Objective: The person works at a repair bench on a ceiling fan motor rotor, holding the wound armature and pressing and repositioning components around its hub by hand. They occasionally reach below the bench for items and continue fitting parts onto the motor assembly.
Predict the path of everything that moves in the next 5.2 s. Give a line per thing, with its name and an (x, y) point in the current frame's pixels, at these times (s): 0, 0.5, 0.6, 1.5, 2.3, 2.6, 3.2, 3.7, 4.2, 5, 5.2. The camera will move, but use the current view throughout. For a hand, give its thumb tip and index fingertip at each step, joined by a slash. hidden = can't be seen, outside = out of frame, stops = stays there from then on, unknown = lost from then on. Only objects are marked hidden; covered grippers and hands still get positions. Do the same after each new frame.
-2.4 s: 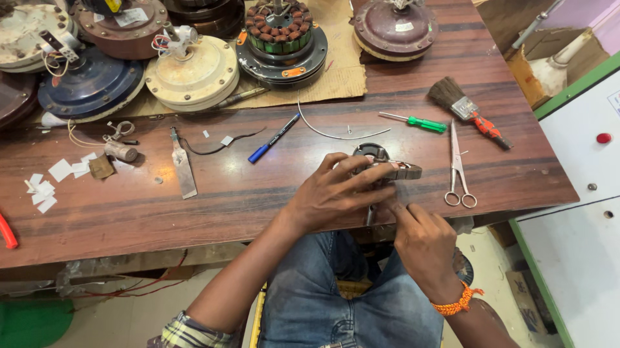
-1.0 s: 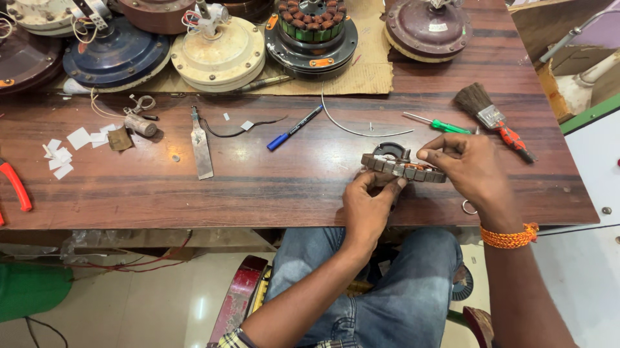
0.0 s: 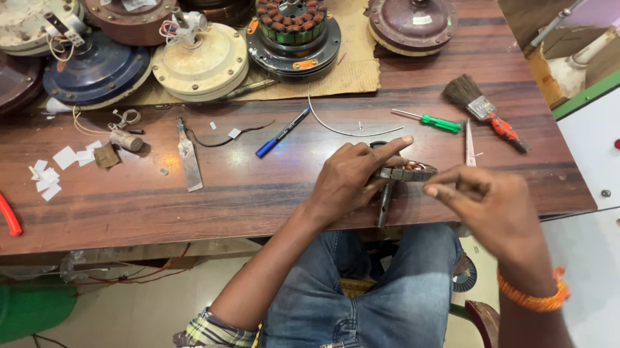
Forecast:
left hand: (389, 185)/(404, 135) (380, 220)/(404, 193) (384, 214)/(394, 195) (386, 188)/(376, 188) (387, 186)/(399, 139) (388, 188)/(403, 140) (387, 222)/(417, 196) (391, 207)/(377, 199) (392, 200)/(379, 202) (386, 171)/(422, 145) (386, 172)/(407, 126)
right hand: (434, 193)/(434, 185) (400, 208)/(398, 202) (400, 213)/(402, 210) (406, 143)/(413, 140) (436, 192)/(433, 186) (403, 207)/(407, 202) (393, 229)/(394, 225) (420, 235)/(425, 230) (401, 160)/(404, 152) (419, 130)/(423, 129) (417, 125)/(423, 120)

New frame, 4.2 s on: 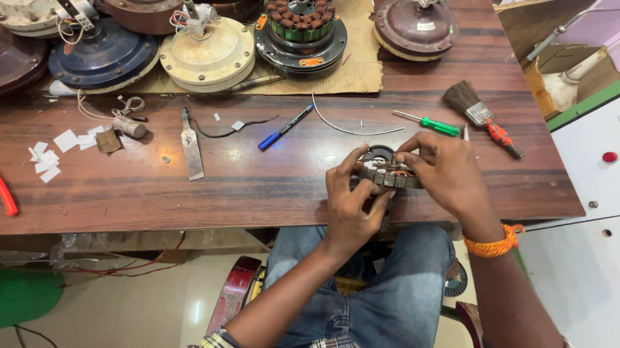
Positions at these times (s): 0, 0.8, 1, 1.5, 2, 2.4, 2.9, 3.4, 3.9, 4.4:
copper-wound fan armature with steel shaft: (392, 175) (399, 162) (399, 157) (396, 157) (389, 152) (389, 148) (392, 150) stops
left hand: (390, 194)/(377, 196) (386, 166)/(422, 139) (385, 168)/(408, 121) (390, 168)/(401, 143) (390, 166)/(399, 143) (383, 163)/(393, 143) (375, 166)/(389, 142) (372, 165)/(386, 142) (371, 163)/(395, 139) (379, 203)/(400, 174)
right hand: (400, 156)/(403, 149) (418, 129)/(422, 128) (416, 124)/(422, 119) (420, 157)/(426, 156) (416, 157)/(424, 153) (410, 162)/(415, 154) (397, 179)/(399, 174) (381, 192)/(383, 187) (387, 196)/(393, 185) (387, 210)/(391, 194)

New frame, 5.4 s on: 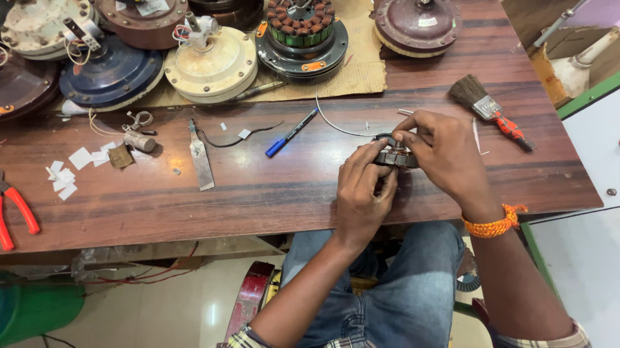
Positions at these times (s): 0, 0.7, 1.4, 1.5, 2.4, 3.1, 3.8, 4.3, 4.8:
left hand: (394, 172)/(386, 172) (402, 166)/(426, 135) (391, 165)/(408, 142) (393, 164)/(410, 140) (395, 176)/(386, 169) (401, 170)/(389, 174) (397, 168)/(417, 120) (389, 167)/(408, 142) (393, 169)/(410, 143)
right hand: (397, 135)/(402, 131) (437, 128)/(443, 131) (406, 181)/(410, 177) (409, 185)/(407, 180) (425, 177)/(434, 170) (415, 132)/(417, 131) (443, 134)/(444, 132) (419, 177)/(424, 172) (406, 188)/(409, 185)

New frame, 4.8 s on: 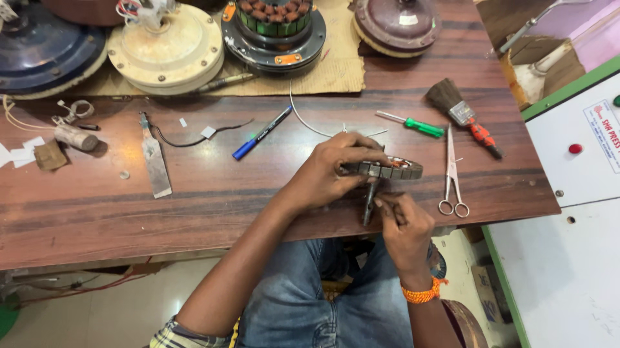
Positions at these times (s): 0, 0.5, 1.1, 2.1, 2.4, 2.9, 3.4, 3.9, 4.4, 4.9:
left hand: (370, 183)/(389, 157) (365, 198)/(382, 188) (380, 211)/(377, 198) (376, 190)/(373, 190) (383, 182)/(378, 178) (371, 189)/(368, 139) (389, 216)/(371, 178) (401, 231)/(405, 206) (406, 234)/(411, 222) (389, 221)/(396, 208)
right hand: (381, 200)/(385, 197) (390, 229)/(394, 219) (381, 213)/(390, 204) (389, 146)/(393, 143) (394, 142)/(396, 140) (402, 137)/(401, 134) (399, 129)/(401, 126) (405, 130)/(408, 128) (410, 129)/(415, 128) (403, 129)/(407, 128)

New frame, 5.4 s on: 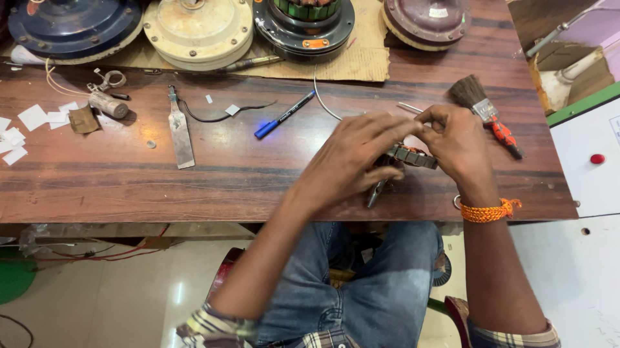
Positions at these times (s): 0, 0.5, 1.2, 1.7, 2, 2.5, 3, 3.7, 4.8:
left hand: (396, 175)/(410, 127) (386, 166)/(420, 121) (388, 164)/(407, 90) (390, 164)/(417, 114) (393, 167)/(412, 138) (391, 170)/(409, 142) (375, 194)/(400, 179) (391, 174)/(379, 173) (397, 169)/(420, 146)
right hand: (416, 129)/(421, 123) (410, 113)/(417, 112) (457, 117)/(463, 117) (428, 177)/(431, 176) (426, 184)/(428, 183) (393, 191)/(395, 187) (389, 208)/(388, 202) (409, 146)/(415, 142) (418, 132)/(420, 131)

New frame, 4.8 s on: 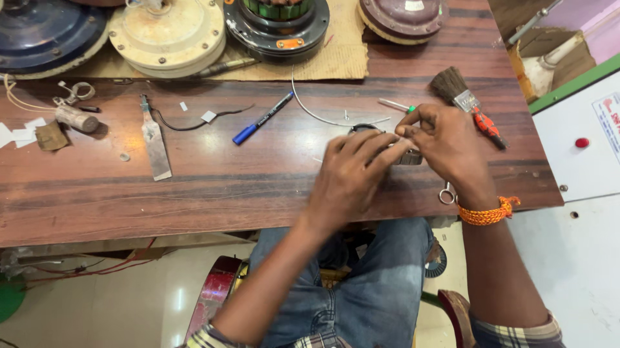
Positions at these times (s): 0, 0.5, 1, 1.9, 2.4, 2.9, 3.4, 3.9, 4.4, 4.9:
copper-wound fan armature with steel shaft: (389, 153) (380, 153) (378, 153) (383, 150) (372, 147) (371, 143) (383, 147) (380, 146) (381, 149) (374, 148)
left hand: (381, 169)/(401, 145) (378, 170)/(398, 136) (375, 166)/(396, 137) (364, 180)/(391, 167) (370, 172)/(359, 170) (370, 164)/(358, 168) (383, 158)/(405, 121) (377, 159)/(394, 117) (378, 205)/(372, 183) (370, 177)/(362, 174)
right hand: (400, 128)/(403, 128) (407, 158)/(411, 149) (413, 156)/(418, 149) (390, 200)/(389, 186) (400, 164)/(408, 159) (387, 123)/(391, 120) (430, 137)/(432, 136) (393, 173)/(397, 164) (384, 200)/(386, 194) (391, 165)/(404, 163)

